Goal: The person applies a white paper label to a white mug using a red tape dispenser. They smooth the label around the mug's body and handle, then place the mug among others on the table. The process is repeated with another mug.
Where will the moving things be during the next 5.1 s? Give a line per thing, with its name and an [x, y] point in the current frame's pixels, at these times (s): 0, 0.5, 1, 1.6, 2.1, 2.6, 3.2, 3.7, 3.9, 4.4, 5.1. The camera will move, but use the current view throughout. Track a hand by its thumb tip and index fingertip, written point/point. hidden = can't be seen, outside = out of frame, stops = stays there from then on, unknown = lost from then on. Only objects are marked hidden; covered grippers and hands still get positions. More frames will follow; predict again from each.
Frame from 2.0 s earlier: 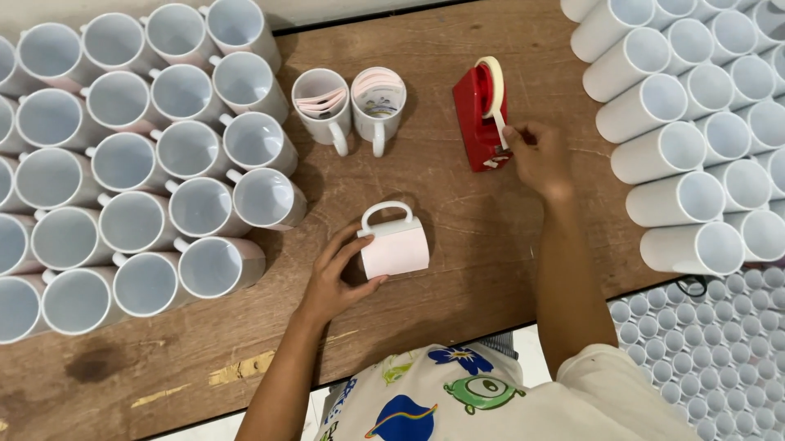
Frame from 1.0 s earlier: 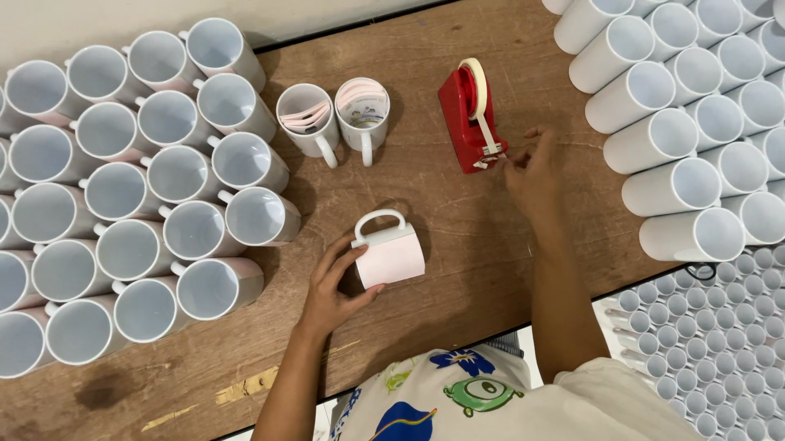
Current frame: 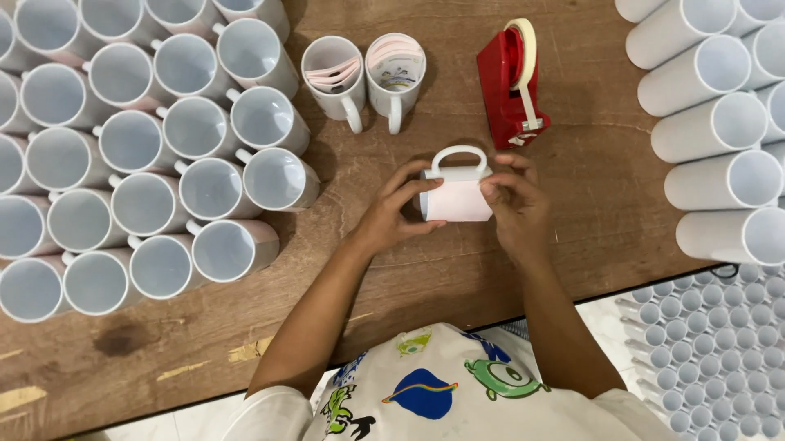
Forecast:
small piece of cream tape: [487, 180] [462, 182] [469, 173] [492, 158] [524, 157] [498, 168] [492, 167] [490, 169] [489, 170] [465, 171] [459, 182]
right hand: [485, 183]/[486, 183] [457, 187]/[459, 180] [470, 180]/[463, 170] [475, 219]/[494, 153] [482, 215]/[529, 149] [479, 220]/[502, 166] [479, 221]/[497, 163] [477, 222]/[494, 164] [480, 231]/[493, 169] [464, 179]/[461, 170] [459, 192]/[460, 179]

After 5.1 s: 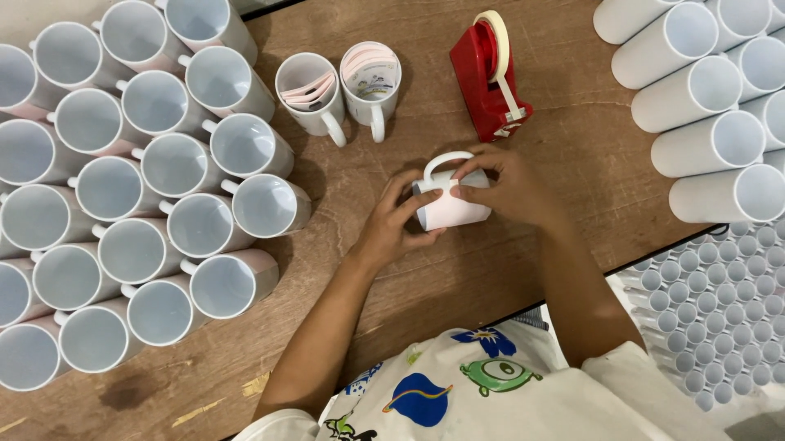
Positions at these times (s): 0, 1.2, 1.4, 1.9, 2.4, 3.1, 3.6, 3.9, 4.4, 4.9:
small piece of cream tape: hidden hidden [512, 107] [517, 101] [517, 125] [528, 125] [509, 209] [466, 222] [461, 217] [459, 217]
right hand: [454, 194]/[453, 180] [524, 109]/[534, 109] [509, 102]/[510, 102] [516, 102]/[516, 98] [515, 130]/[533, 110] [530, 127]/[546, 97] [511, 210]/[536, 205] [467, 221]/[501, 220] [460, 218]/[496, 211] [459, 217]/[490, 205]

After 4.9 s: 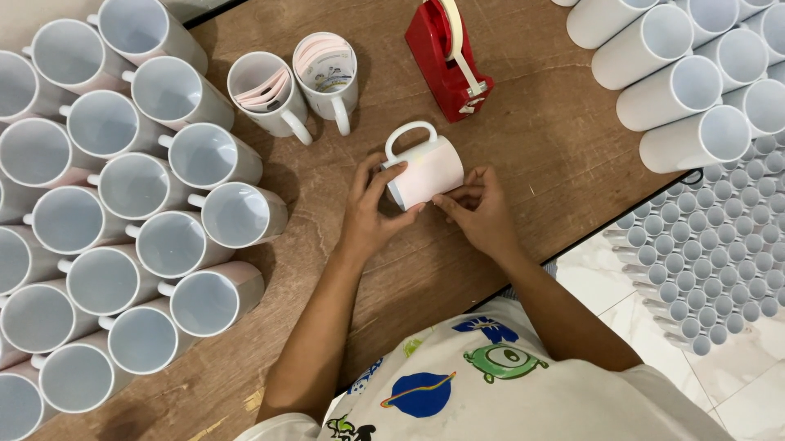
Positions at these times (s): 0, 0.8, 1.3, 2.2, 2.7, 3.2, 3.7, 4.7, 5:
white ceramic mug: [423, 173] [422, 169] [421, 163] [409, 173] [396, 173] stops
left hand: [419, 205]/[402, 163] [419, 202]/[398, 157] [411, 194]/[380, 166] [406, 211]/[402, 188] [395, 213]/[386, 192] [382, 172]/[382, 192] [383, 172]/[389, 185] [378, 172]/[377, 198] [378, 171]/[387, 188]
right hand: [435, 198]/[465, 182] [431, 192]/[448, 170] [434, 190]/[455, 183] [434, 190]/[444, 178] [410, 199]/[429, 158] [402, 173]/[415, 155] [365, 97]/[376, 84] [333, 54]/[332, 38] [336, 40]/[336, 37]

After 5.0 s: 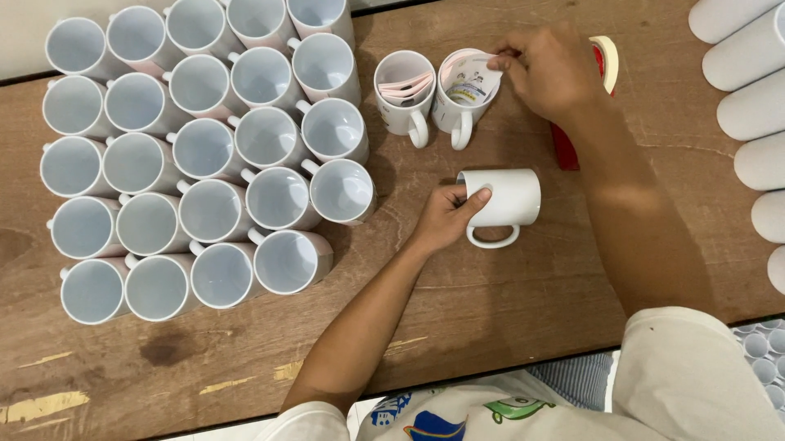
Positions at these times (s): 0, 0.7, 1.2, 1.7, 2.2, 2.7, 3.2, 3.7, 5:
pale pink printed paper label: [473, 80] [511, 196] stops
left hand: [487, 191]/[486, 211] [478, 185]/[471, 214] [495, 192]/[488, 210] [501, 198]/[474, 169] [511, 226]/[499, 178] [513, 229]/[497, 179] [507, 233]/[496, 180] [501, 230]/[494, 178] [501, 226]/[490, 176]
right hand: [493, 57]/[493, 55] [500, 226]/[495, 216] [519, 210]/[525, 173] [516, 224]/[516, 182] [518, 226]/[517, 182] [519, 225]/[518, 182] [519, 227]/[520, 183] [517, 227]/[517, 181] [663, 141]/[666, 132]

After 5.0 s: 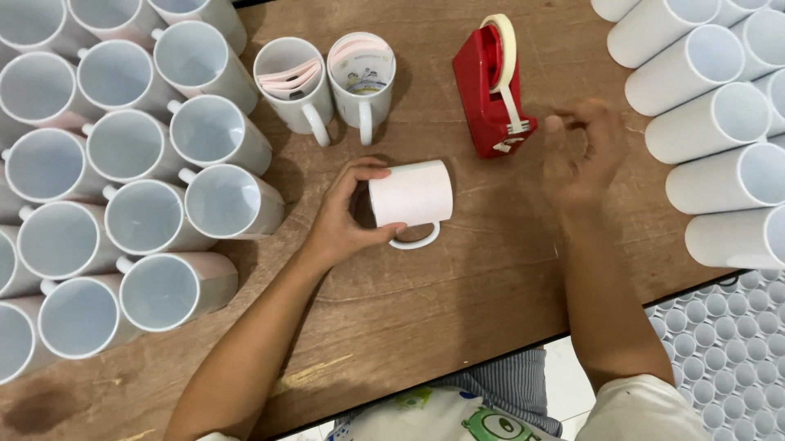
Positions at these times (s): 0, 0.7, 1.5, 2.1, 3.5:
small piece of cream tape: hidden [515, 122] [516, 133] [520, 138] [418, 148]
right hand: [551, 119]/[556, 110] [520, 110]/[518, 110] [515, 136]/[523, 134] [518, 141]/[524, 136] [418, 149]/[419, 148]

